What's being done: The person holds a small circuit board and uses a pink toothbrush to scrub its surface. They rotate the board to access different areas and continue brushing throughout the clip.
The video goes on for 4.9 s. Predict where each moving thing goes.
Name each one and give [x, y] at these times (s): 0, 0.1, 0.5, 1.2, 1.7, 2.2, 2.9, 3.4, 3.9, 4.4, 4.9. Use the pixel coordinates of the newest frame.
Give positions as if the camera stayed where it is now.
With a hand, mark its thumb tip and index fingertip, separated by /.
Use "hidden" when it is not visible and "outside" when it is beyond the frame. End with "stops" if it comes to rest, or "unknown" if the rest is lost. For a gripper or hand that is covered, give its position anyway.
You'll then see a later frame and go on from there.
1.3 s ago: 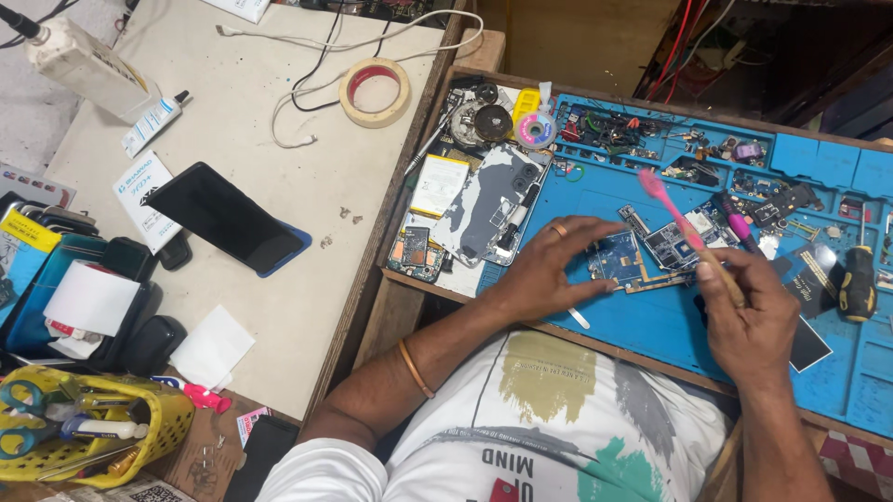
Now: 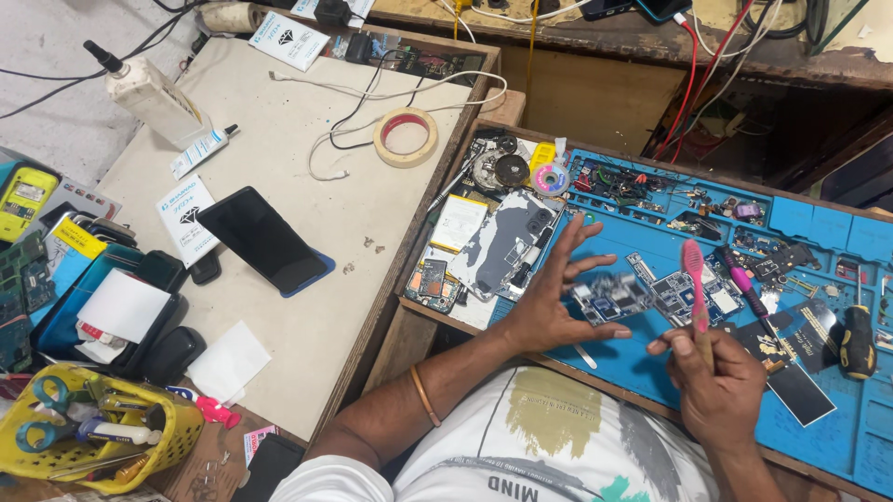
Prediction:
small blue circuit board: [611, 297] [612, 288] [617, 273] [584, 254] [571, 246] [594, 275] [613, 305] [614, 305] [616, 313] [622, 304] [621, 307]
pink toothbrush: [699, 304] [693, 311] [689, 300] [689, 285] [637, 302] [641, 296] [672, 277] [679, 278] [693, 275] [715, 267] [692, 266]
left hand: [617, 338]/[583, 221] [613, 332]/[581, 216] [605, 325]/[612, 240] [555, 264]/[595, 219] [531, 238]/[599, 235] [555, 262]/[619, 261] [588, 273]/[631, 300] [583, 268]/[625, 301] [592, 275]/[621, 313] [591, 272]/[616, 293] [597, 277]/[624, 300]
right hand: [682, 341]/[670, 340] [676, 345]/[662, 343] [675, 339]/[656, 344] [684, 328]/[668, 310] [659, 339]/[657, 306] [653, 336]/[656, 301] [644, 337]/[654, 304] [645, 335]/[661, 304] [653, 332]/[666, 315] [666, 328]/[681, 309] [660, 325]/[670, 307]

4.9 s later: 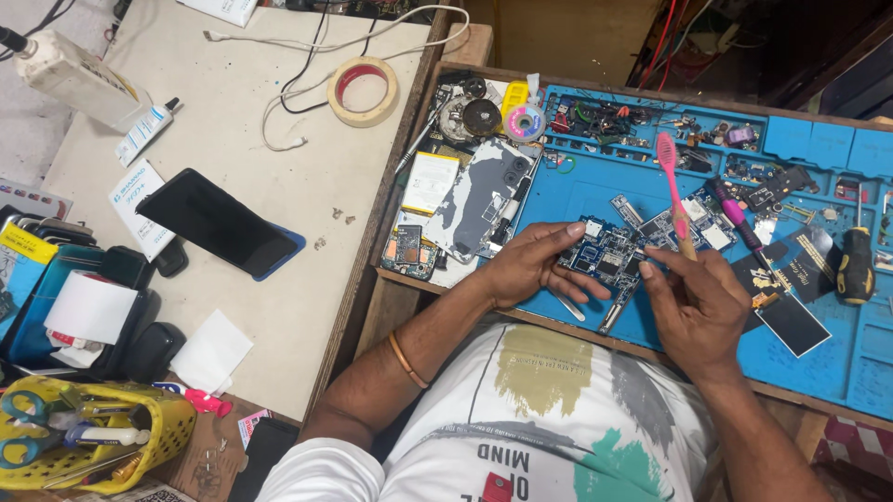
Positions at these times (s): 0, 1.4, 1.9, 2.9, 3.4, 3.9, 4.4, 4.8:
small blue circuit board: [604, 254] [614, 244] [612, 247] [619, 264] [617, 252] [608, 228] stops
pink toothbrush: [677, 202] [645, 209] [640, 214] [667, 205] [659, 207] [633, 207] stops
left hand: [576, 225]/[607, 246] [575, 226]/[590, 239] [574, 227]/[583, 241] [585, 251]/[596, 253] [577, 238]/[589, 244] [564, 216]/[576, 228] [569, 221]/[576, 236] [571, 222]/[578, 245]
right hand: [645, 269]/[655, 249] [640, 269]/[638, 284] [631, 276]/[633, 287] [662, 265]/[649, 265] [648, 268]/[635, 270] [634, 272]/[618, 283] [639, 268]/[624, 281] [643, 266]/[628, 280]

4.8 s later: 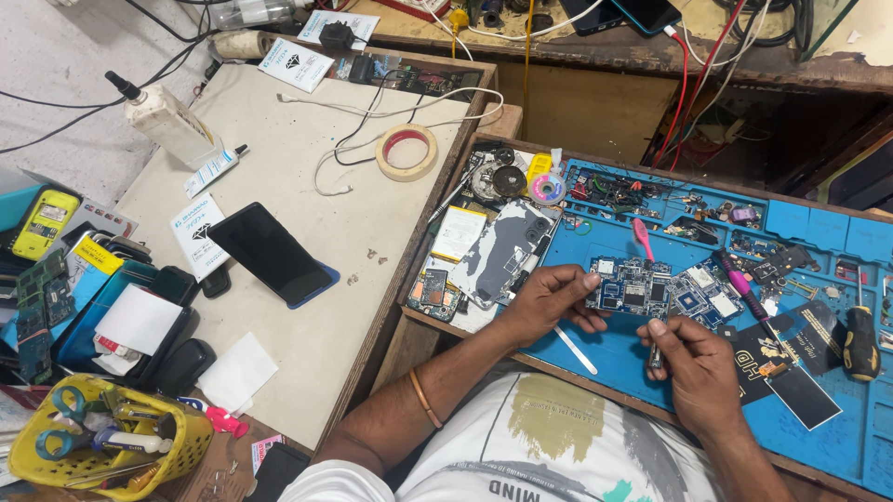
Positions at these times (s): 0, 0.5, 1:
left hand: [591, 278]/[597, 300] [590, 277]/[600, 300] [581, 268]/[600, 275]

